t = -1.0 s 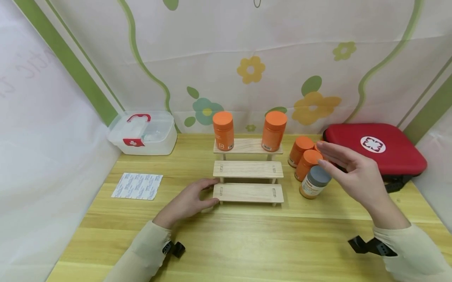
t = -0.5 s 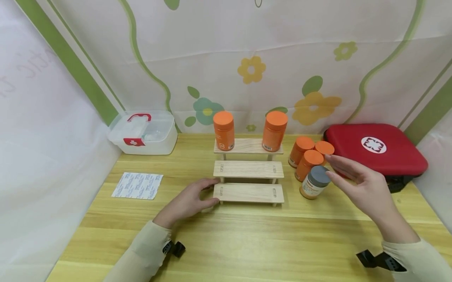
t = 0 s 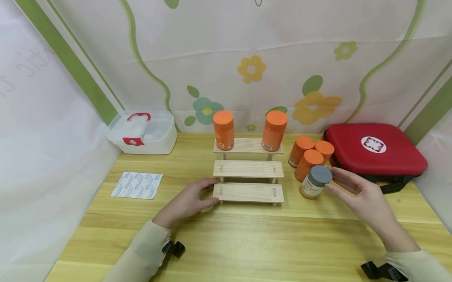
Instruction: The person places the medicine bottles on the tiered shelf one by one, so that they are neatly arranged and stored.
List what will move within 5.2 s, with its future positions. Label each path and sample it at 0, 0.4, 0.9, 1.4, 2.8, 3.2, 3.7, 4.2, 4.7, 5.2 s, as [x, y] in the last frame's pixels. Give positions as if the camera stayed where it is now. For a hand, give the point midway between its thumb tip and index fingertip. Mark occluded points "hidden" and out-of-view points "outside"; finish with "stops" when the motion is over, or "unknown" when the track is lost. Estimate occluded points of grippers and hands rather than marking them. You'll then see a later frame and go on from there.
gray-capped medicine bottle: [316, 182] [316, 182] [315, 182] [315, 182] [316, 181] [317, 181] [317, 178] [310, 173] [297, 170] [283, 166]
right hand: [332, 178] [328, 182] [327, 181] [324, 180] [325, 180] [327, 181] [327, 179] [320, 176] [306, 173] [293, 169]

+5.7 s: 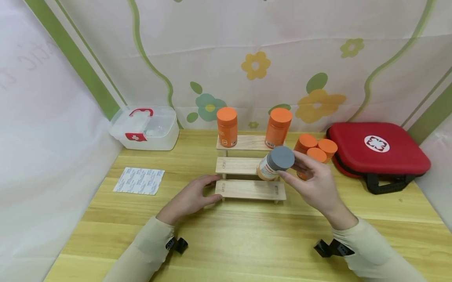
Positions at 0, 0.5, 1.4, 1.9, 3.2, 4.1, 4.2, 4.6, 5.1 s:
gray-capped medicine bottle: [275, 163] [267, 161] [253, 158] [244, 154] [230, 152] stops
right hand: [284, 165] [276, 162] [260, 158] [250, 155] [232, 149] [228, 150] [228, 150] [229, 151] [239, 155]

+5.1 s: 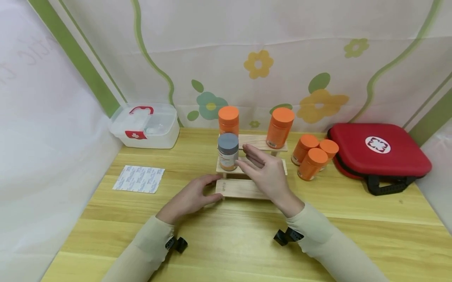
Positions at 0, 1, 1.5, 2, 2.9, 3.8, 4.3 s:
right hand: [240, 155] [265, 160] [282, 164] [298, 166] [319, 173] [328, 167] [323, 163]

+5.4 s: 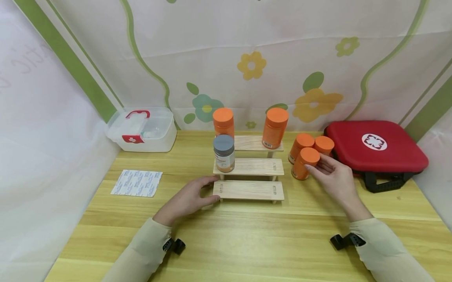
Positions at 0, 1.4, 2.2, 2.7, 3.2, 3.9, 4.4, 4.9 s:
orange medicine bottle: [305, 163] [310, 158] [296, 152] [284, 154] [277, 154] stops
right hand: [312, 160] [319, 157] [303, 153] [291, 152] [282, 151] [279, 151] [279, 154] [281, 155]

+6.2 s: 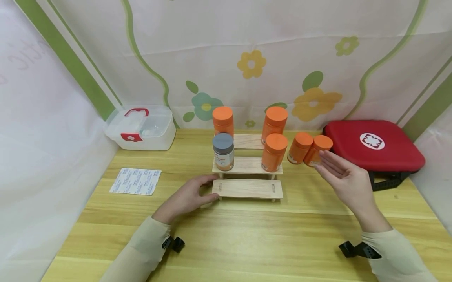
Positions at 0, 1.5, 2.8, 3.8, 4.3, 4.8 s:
orange medicine bottle: [318, 150] [318, 150] [318, 149] [327, 154] [326, 158] [321, 161]
right hand: [321, 160] [331, 150] [325, 146] [336, 151] [335, 157] [330, 161]

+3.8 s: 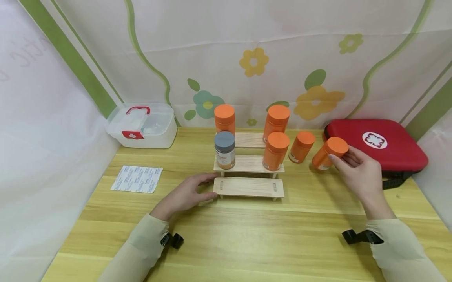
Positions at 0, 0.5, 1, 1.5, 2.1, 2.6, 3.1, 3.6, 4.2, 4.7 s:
orange medicine bottle: [330, 154] [328, 157] [323, 161] [318, 164] [310, 170] [304, 174] [295, 177] [282, 179] [265, 178] [251, 180]
right hand: [338, 150] [337, 156] [332, 160] [327, 166] [320, 171] [314, 175] [304, 179] [291, 180] [272, 180] [258, 180]

